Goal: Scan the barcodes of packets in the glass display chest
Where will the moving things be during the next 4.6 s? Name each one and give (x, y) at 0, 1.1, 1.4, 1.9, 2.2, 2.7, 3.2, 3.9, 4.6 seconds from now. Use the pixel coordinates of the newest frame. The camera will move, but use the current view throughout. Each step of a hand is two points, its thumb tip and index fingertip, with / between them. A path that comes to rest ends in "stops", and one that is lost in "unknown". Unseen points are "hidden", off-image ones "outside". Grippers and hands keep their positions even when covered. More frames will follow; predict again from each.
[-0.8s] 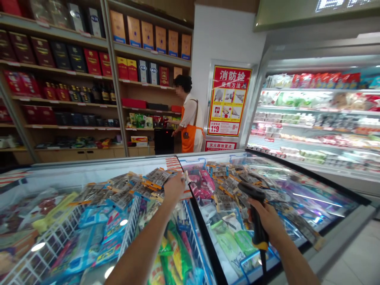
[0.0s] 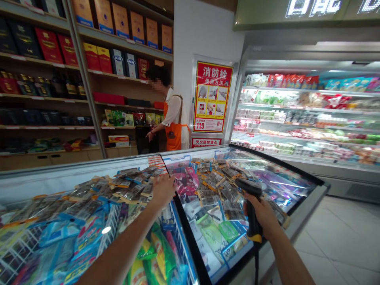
black and yellow barcode scanner: (252, 206) (220, 208) (219, 210) (216, 213) (218, 211) (213, 210) (212, 214) (226, 206) (239, 206)
clear snack packet with tan edges: hidden (187, 171) (187, 171) (185, 172) (185, 173) (184, 171) (184, 173) (175, 174) (151, 184)
left hand: (176, 185)/(177, 180) (186, 170)/(183, 172) (184, 170)/(182, 171) (183, 171)/(181, 170) (182, 171)/(180, 171) (182, 170)/(179, 171) (182, 170)/(179, 172) (172, 172)/(169, 167) (184, 177)/(186, 173)
right hand: (243, 193)/(247, 202) (214, 197)/(214, 208) (211, 200)/(210, 210) (208, 201)/(209, 211) (209, 201)/(210, 212) (204, 200)/(206, 210) (203, 203)/(205, 218) (217, 196)/(220, 208) (229, 195)/(233, 207)

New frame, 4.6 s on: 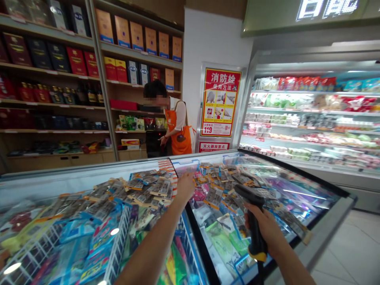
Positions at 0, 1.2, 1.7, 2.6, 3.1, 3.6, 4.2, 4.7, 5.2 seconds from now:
black and yellow barcode scanner: (254, 215) (227, 218) (226, 217) (229, 214) (231, 206) (243, 207) (249, 211) (221, 211) (218, 213)
snack packet with orange edges: hidden (195, 174) (195, 173) (195, 174) (165, 177) (156, 184) stops
snack packet with orange edges: hidden hidden hidden hidden hidden hidden (212, 194) (191, 174) (191, 172)
left hand: (194, 182)/(196, 177) (193, 174)/(193, 171) (192, 174)/(192, 171) (192, 173)/(192, 171) (164, 180)/(162, 171) (178, 187)/(178, 187) (211, 195)/(207, 192) (188, 174)/(187, 174) (189, 173)/(187, 173)
right hand: (243, 203)/(246, 216) (219, 205)/(220, 216) (218, 204)/(220, 217) (220, 202)/(222, 214) (224, 195)/(225, 208) (235, 197)/(238, 208) (241, 199)/(242, 206) (214, 200)/(214, 209) (211, 200)/(211, 210)

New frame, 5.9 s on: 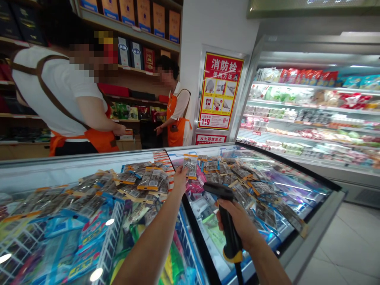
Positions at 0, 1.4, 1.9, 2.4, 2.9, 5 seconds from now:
black and yellow barcode scanner: (226, 214) (249, 230) (248, 228) (266, 213) (290, 225) (239, 222)
snack packet with orange edges: (191, 166) (227, 174) (226, 175) (173, 166) hidden hidden
left hand: (189, 167)/(187, 166) (225, 174)/(224, 170) (224, 176)/(223, 172) (170, 167)/(168, 162) (174, 170)/(175, 164) (205, 168)/(202, 172)
right hand: (217, 200)/(215, 207) (242, 210)/(241, 221) (242, 208)/(242, 219) (258, 197)/(260, 209) (281, 207)/(282, 219) (231, 208)/(233, 223)

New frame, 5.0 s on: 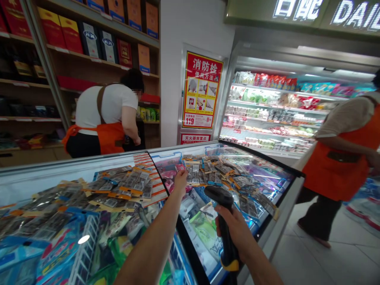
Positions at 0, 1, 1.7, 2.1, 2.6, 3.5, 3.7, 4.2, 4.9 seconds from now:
black and yellow barcode scanner: (223, 217) (240, 215) (256, 215) (266, 217) (253, 213) (231, 219) (225, 223) (222, 228) (222, 228)
snack packet with orange edges: (192, 173) (161, 191) (147, 195) hidden hidden hidden hidden hidden hidden
left hand: (190, 168)/(188, 173) (153, 183)/(157, 178) (176, 189)/(179, 186) (232, 220)/(229, 211) (208, 195)/(208, 186) (193, 178)/(192, 173) (191, 177)/(190, 172) stops
right hand: (215, 205)/(217, 219) (232, 202)/(233, 214) (247, 202)/(248, 214) (260, 202)/(258, 211) (246, 201)/(247, 211) (223, 206)/(223, 218) (217, 209)/(218, 220) (214, 213)/(213, 225) (214, 213)/(212, 225)

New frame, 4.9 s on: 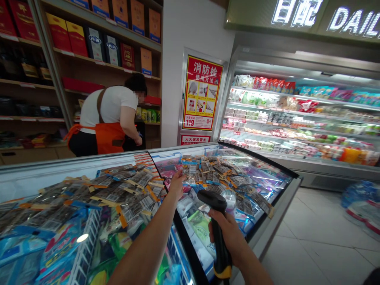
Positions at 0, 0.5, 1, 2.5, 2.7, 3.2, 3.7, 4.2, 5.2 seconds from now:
black and yellow barcode scanner: (217, 223) (213, 222) (238, 215) (250, 216) (242, 215) (220, 213) (216, 213) (216, 212) (214, 216)
snack packet with blue edges: (191, 173) (190, 174) (172, 176) hidden hidden hidden hidden hidden hidden
snack packet with orange edges: hidden hidden hidden (211, 193) (197, 179) (188, 168) stops
left hand: (187, 176)/(186, 171) (187, 176)/(186, 171) (162, 173)/(163, 166) (208, 190)/(206, 185) (200, 178)/(198, 173) (186, 171)/(183, 164) (184, 169)/(181, 164) stops
right hand: (210, 209)/(209, 220) (206, 209)/(205, 223) (228, 202)/(231, 214) (242, 201)/(242, 211) (234, 201)/(234, 212) (213, 200)/(213, 214) (208, 199)/(208, 211) (209, 198)/(208, 209) (206, 201)/(205, 211)

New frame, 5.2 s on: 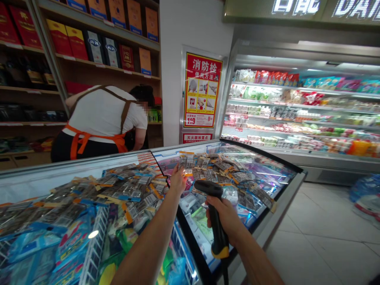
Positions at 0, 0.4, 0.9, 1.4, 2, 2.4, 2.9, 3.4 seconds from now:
black and yellow barcode scanner: (214, 211) (213, 208) (215, 209) (228, 203) (238, 205) (243, 206) (231, 199) (217, 206)
snack packet with blue edges: hidden hidden hidden (202, 191) (202, 191) (205, 190) (187, 173) hidden
right hand: (206, 196)/(206, 206) (205, 196)/(206, 207) (208, 196)/(209, 208) (221, 190)/(222, 199) (230, 192)/(232, 198) (236, 193)/(238, 200) (223, 189)/(223, 195) (209, 194)/(211, 207)

